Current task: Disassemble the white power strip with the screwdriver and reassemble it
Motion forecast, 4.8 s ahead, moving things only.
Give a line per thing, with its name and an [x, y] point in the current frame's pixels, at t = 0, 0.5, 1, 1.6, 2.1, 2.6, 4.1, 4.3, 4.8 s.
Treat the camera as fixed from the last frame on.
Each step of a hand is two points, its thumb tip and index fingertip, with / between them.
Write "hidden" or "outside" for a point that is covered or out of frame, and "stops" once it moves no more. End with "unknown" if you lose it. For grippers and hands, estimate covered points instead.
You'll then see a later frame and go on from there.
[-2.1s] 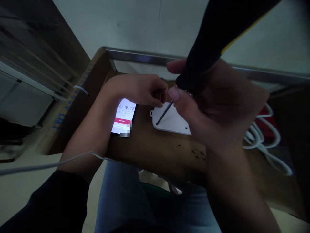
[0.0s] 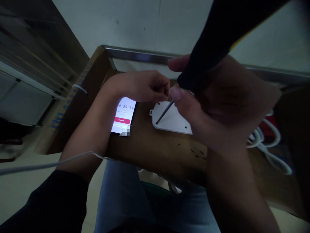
black and yellow screwdriver: [191, 73] [193, 73] hidden hidden hidden hidden [211, 61] [211, 52] [203, 53]
small metal screw: hidden hidden [165, 119] [167, 114] [191, 142] hidden hidden hidden hidden
right hand: [176, 93]/[170, 81] [181, 91]/[167, 74] unknown

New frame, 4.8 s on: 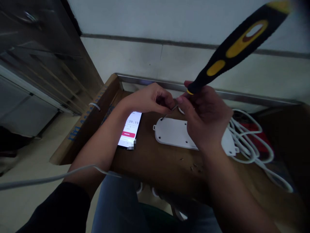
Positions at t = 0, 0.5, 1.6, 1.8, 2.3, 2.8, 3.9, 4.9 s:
black and yellow screwdriver: [195, 86] [187, 81] [180, 75] [180, 77] [179, 79] [178, 81] [174, 81] hidden
left hand: [173, 115]/[172, 112] [172, 113]/[165, 109] [179, 86]/[183, 79] [180, 89]/[183, 81] [184, 90]/[183, 86] [184, 92]/[183, 87] [187, 98]/[173, 91] [141, 41]/[191, 72]
right hand: [178, 100]/[183, 87] [170, 104]/[172, 99] [172, 103]/[173, 97] [172, 103]/[173, 98] [173, 103]/[174, 98] [173, 103]/[174, 98] [167, 106]/[170, 104] [191, 97]/[195, 98]

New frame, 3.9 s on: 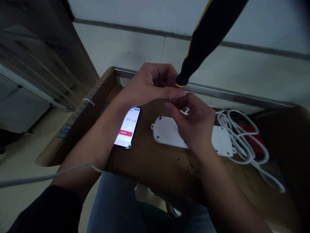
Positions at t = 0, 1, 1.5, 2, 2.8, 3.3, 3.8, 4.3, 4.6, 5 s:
white power strip back cover: [176, 134] [176, 134] [176, 134] [198, 135] [198, 134] [195, 132] [194, 124] [194, 116] [194, 114] [188, 115]
left hand: [191, 96]/[175, 89] [143, 23]/[195, 69] [192, 126]/[194, 101] [174, 149]/[179, 122] [179, 147]/[184, 121] [176, 143]/[188, 118] [183, 138]/[189, 111] [187, 118]/[182, 110] [188, 109]/[174, 109] [183, 102]/[173, 107]
right hand: [167, 104]/[170, 103] [193, 95]/[198, 97] [271, 163]/[280, 161] [278, 229]/[265, 216] [247, 182]/[230, 171] [202, 152]/[208, 116] [215, 145]/[213, 117] [218, 121]/[211, 114] [221, 116]/[212, 118] [222, 115]/[217, 118]

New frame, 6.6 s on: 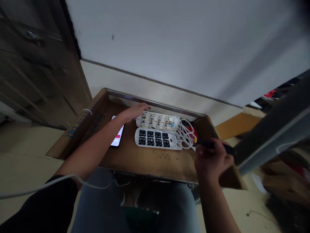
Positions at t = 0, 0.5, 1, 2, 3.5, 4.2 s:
black and yellow screwdriver: [201, 142] [186, 115] [179, 114] [177, 115] [175, 115] [175, 116]
left hand: [148, 107]/[151, 110] [146, 98]/[149, 104] [147, 94]/[149, 104] [148, 96]/[151, 106] [153, 98]/[153, 108] [154, 101]/[153, 108]
right hand: [214, 140]/[213, 143] [198, 112]/[197, 116] [190, 107]/[188, 113] [188, 110]/[187, 113] [185, 109]/[184, 113] [183, 109]/[183, 113]

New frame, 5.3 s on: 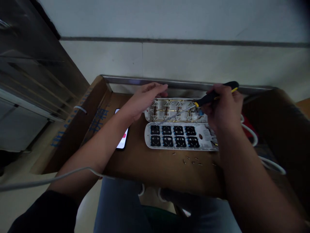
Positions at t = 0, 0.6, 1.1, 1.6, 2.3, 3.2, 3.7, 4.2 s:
black and yellow screwdriver: [200, 103] [202, 104] [206, 103] [198, 107] [206, 106] [218, 99] [231, 94] [232, 93]
left hand: [167, 83]/[166, 92] [168, 86]/[167, 91] [170, 85]/[167, 90] [169, 85]/[168, 91] [167, 86]/[166, 91] [167, 85]/[167, 91] [162, 80]/[166, 88] [162, 82]/[166, 88]
right hand: [215, 86]/[214, 94] [217, 86]/[215, 94] [223, 85]/[219, 92] [210, 86]/[210, 95] [221, 87]/[221, 91] [240, 78]/[233, 88] [266, 75]/[256, 86] [265, 76]/[256, 87]

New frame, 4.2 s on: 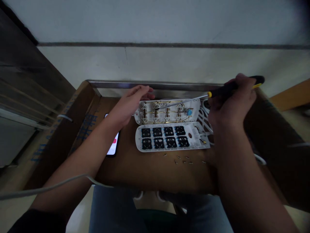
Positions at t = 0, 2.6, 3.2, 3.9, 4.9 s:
black and yellow screwdriver: [214, 93] [206, 101] [202, 103] [206, 103] [194, 108]
left hand: [148, 85]/[153, 91] [146, 76]/[150, 90] [146, 82]/[151, 91] [147, 85]/[152, 93] [152, 88]/[153, 93]
right hand: [239, 76]/[233, 87] [224, 78]/[219, 90] [218, 80]/[216, 89] [228, 78]/[222, 89] [205, 86]/[206, 93]

